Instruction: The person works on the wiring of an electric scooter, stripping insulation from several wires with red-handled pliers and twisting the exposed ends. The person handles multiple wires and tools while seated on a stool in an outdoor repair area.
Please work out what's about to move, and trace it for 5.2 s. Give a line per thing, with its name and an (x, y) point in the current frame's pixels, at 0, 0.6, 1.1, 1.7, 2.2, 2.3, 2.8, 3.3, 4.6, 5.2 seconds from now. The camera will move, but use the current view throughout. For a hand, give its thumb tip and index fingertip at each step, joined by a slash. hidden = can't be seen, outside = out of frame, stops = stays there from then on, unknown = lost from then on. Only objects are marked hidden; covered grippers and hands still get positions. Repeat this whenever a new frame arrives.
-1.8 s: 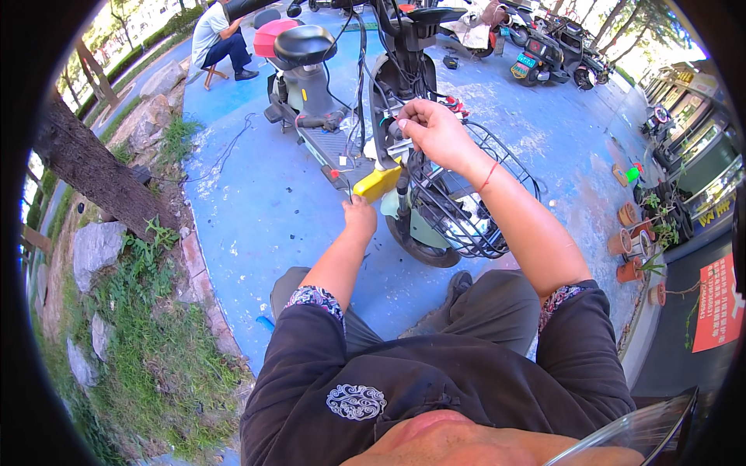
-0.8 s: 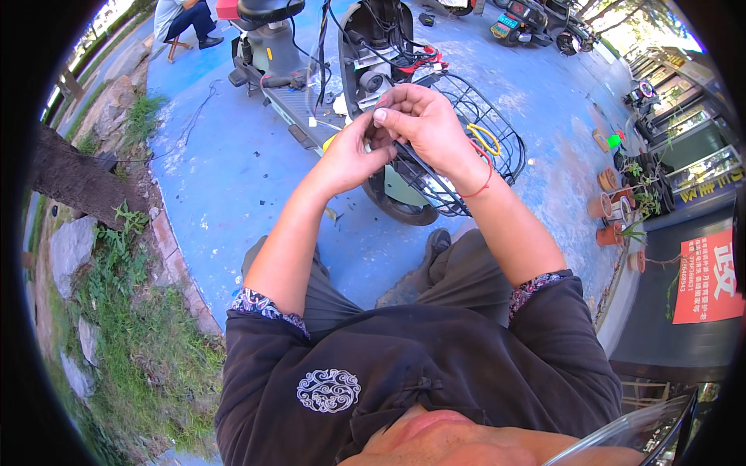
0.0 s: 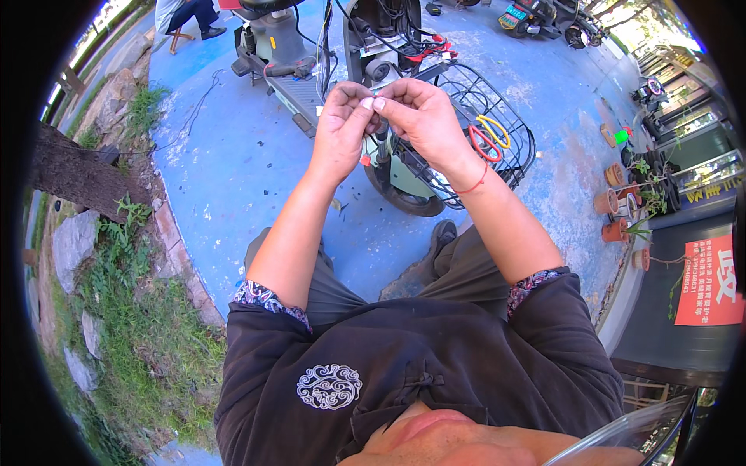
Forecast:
scissors with red and yellow handles: (481, 132) (481, 132) (481, 132) (481, 132) (481, 132) (481, 132) (481, 132) (479, 129) (438, 99) (401, 145)
black cable with thin colored wires: (373, 103) (360, 112) (371, 97) (361, 99) (373, 96) (375, 95) (392, 111) (387, 105) (393, 112) (379, 106)
left hand: (370, 99)/(370, 97) (348, 91)/(354, 91) (365, 94)/(371, 95) (351, 91)/(355, 92) (370, 96)/(375, 97) (365, 92)/(372, 96) (381, 109)/(379, 110) (379, 103)/(383, 93) (383, 104)/(385, 101) (381, 104)/(380, 102)
right hand: (380, 104)/(378, 103) (365, 137)/(376, 138) (375, 90)/(371, 86) (367, 104)/(369, 101) (377, 97)/(378, 90) (384, 90)/(383, 92) (405, 79)/(400, 84) (474, 142)/(486, 118) (410, 107)/(432, 80) (386, 142)/(384, 132)

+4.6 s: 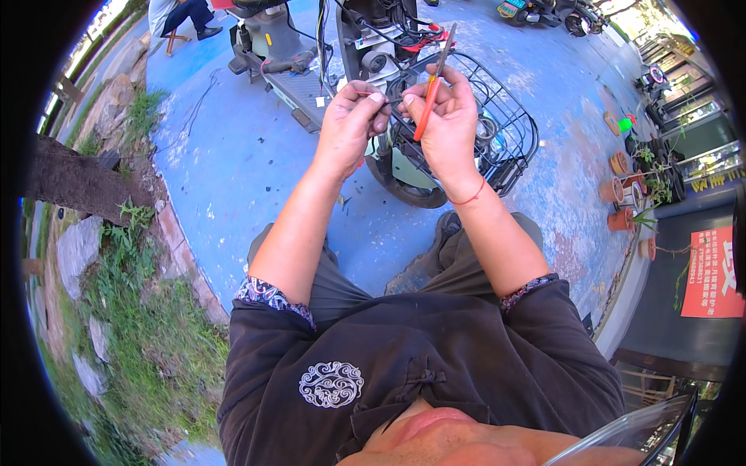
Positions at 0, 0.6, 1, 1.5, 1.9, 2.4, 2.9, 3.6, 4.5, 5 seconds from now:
scissors with red and yellow handles: (434, 89) (396, 137) (399, 134) (433, 111) (444, 97) (449, 113) (411, 133) (415, 138) (445, 114) (416, 110)
black cable with thin colored wires: (389, 104) (375, 98) (378, 99) (394, 110) (398, 111) (383, 98) (384, 108) (385, 112) (389, 109) (398, 115)
left hand: (379, 96)/(381, 93) (377, 96)/(376, 94) (382, 98)/(380, 97) (390, 106)/(388, 103) (402, 119)/(400, 114) (379, 100)/(380, 98) (384, 101)/(391, 98) (390, 109)/(390, 104) (391, 113)/(393, 109) (395, 121)/(396, 123)
right hand: (407, 98)/(429, 70) (382, 134)/(381, 124) (386, 131)/(379, 132) (401, 125)/(417, 99) (413, 110)/(426, 82) (425, 114)/(431, 94) (394, 148)/(408, 114) (406, 148)/(412, 122) (420, 124)/(427, 101) (409, 119)/(408, 88)

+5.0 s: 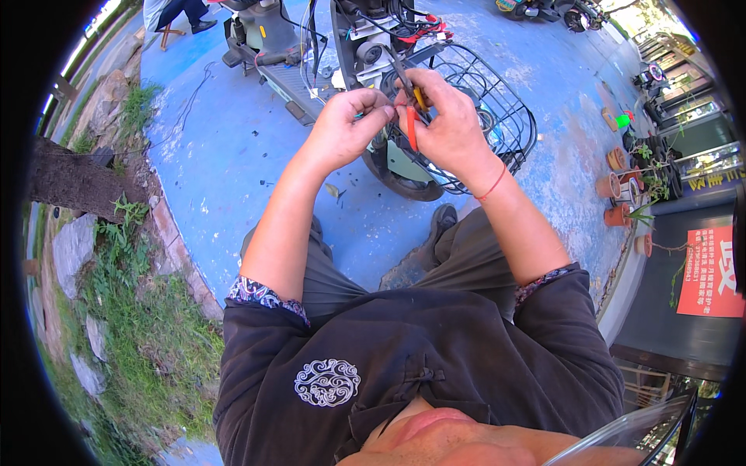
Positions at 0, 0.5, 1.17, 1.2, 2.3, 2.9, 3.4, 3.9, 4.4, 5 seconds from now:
scissors with red and yellow handles: (411, 101) (420, 95) (424, 100) (424, 100) (423, 111) (423, 119) (423, 123) (447, 113) (422, 115) (431, 108)
black cable with thin colored wires: (393, 107) (399, 110) (397, 115) (397, 116) (396, 125) (395, 130) (400, 135) (385, 116) (397, 121) (399, 120)
left hand: (390, 113)/(391, 115) (395, 113)/(396, 114) (391, 117)/(393, 125) (391, 118)/(393, 126) (388, 127)/(395, 136) (387, 129)/(393, 142) (398, 135)/(399, 138) (385, 117)/(386, 122) (396, 124)/(395, 129) (399, 126)/(390, 126)
right hand: (405, 111)/(404, 79) (427, 83)/(427, 57) (408, 113)/(404, 77) (409, 113)/(405, 77) (408, 126)/(398, 91) (409, 131)/(399, 96) (411, 139)/(398, 101) (432, 129)/(426, 92) (407, 124)/(408, 93) (406, 119)/(413, 90)

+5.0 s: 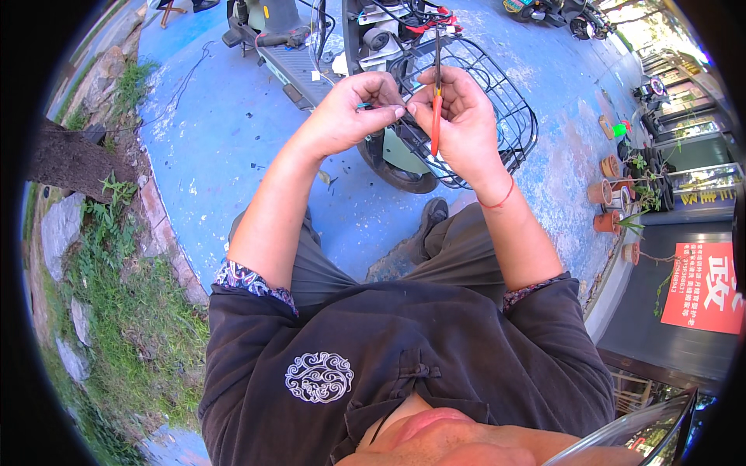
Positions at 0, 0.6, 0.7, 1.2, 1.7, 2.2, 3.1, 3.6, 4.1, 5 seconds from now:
scissors with red and yellow handles: (438, 99) (439, 101) (438, 100) (443, 92) (446, 100) (443, 103) (450, 98) (455, 91) (457, 98) (477, 100)
black cable with thin colored wires: (404, 108) (407, 103) (406, 101) (409, 104) (408, 98) (412, 104) (413, 106) (420, 100) (418, 99) (427, 96)
left hand: (404, 114)/(395, 113) (406, 105)/(403, 113) (406, 104)/(403, 110) (406, 110)/(400, 108) (406, 100)/(403, 107) (410, 108)/(404, 115) (410, 112)/(403, 112) (414, 110)/(409, 101) (418, 113)/(415, 97) (412, 94)/(416, 100)
right hand: (412, 108)/(422, 79) (415, 108)/(426, 82) (415, 107)/(426, 80) (418, 101)/(425, 79) (418, 107)/(435, 73) (420, 107)/(431, 80) (422, 104)/(433, 78) (429, 94)/(438, 77) (436, 96)/(444, 77) (448, 94)/(459, 69)

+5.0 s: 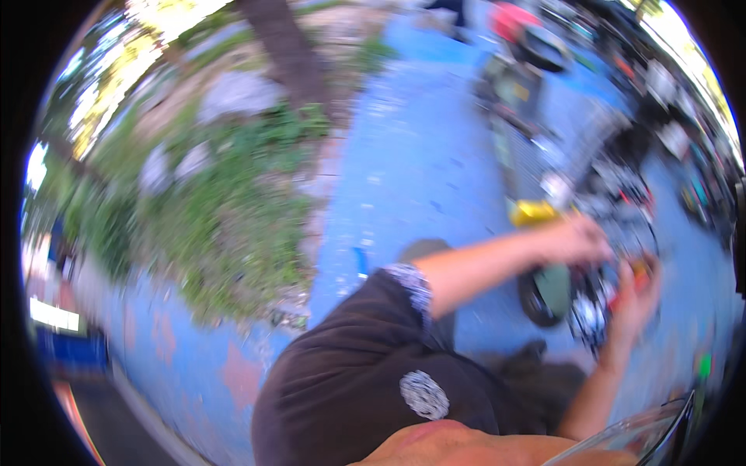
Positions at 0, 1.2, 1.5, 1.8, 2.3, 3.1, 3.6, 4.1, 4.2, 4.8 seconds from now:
scissors with red and yellow handles: (635, 280) (631, 264) (631, 262) (622, 271) (658, 301) (653, 366) (635, 258) (621, 258) (623, 259) (632, 263)
black cable with thin colored wires: (611, 257) (613, 255) (607, 254) (604, 261) (592, 243) (594, 242) (607, 242) (605, 245) (607, 245) (612, 240)
left hand: (604, 250)/(601, 256) (606, 266)/(606, 261) (601, 266)/(599, 262) (599, 271)/(597, 265) (596, 249)/(593, 245) (591, 244)/(588, 240) (603, 251)/(602, 247) (603, 252)/(600, 248) (604, 250)/(601, 248) (607, 251)/(608, 249)
right hand: (622, 264)/(637, 249) (624, 258)/(634, 240) (621, 258)/(632, 238) (614, 261)/(625, 242) (684, 367)/(669, 274) (666, 415)/(683, 309) (625, 248)/(643, 229) (610, 253)/(628, 231) (610, 254)/(629, 232) (622, 252)/(637, 231)

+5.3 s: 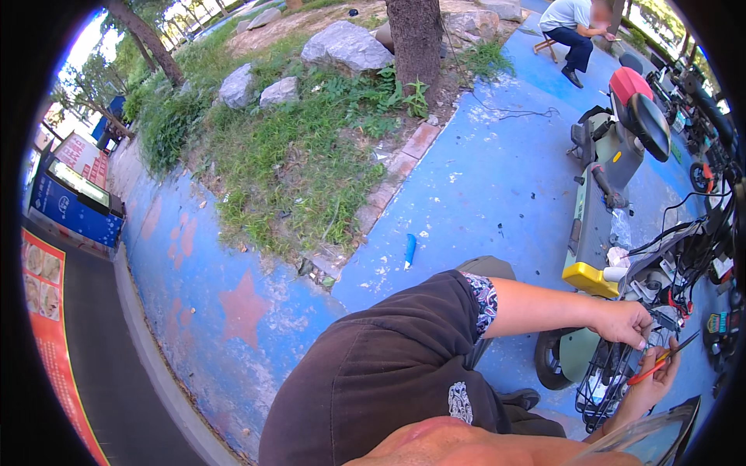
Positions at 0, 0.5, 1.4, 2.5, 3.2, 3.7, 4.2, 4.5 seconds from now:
scissors with red and yellow handles: (660, 362) (644, 367) (628, 356) (619, 359) (652, 357) (639, 349) (647, 331) (652, 330)
black cable with thin colored wires: (647, 344) (647, 314) (637, 320) (632, 318) (635, 332) (634, 332) (643, 322) (644, 324)
left hand: (639, 350)/(638, 346) (646, 312)/(646, 311) (639, 321)/(640, 320) (635, 318)/(631, 315) (636, 329)/(633, 328) (635, 335)/(634, 339) (645, 325)/(642, 327) (648, 324)/(643, 328)
right hand: (654, 351)/(673, 337) (642, 348)/(658, 337) (620, 351)/(635, 344) (616, 352)/(622, 344) (646, 348)/(668, 335) (640, 346)/(656, 333) (645, 333)/(664, 323) (648, 330)/(667, 322)

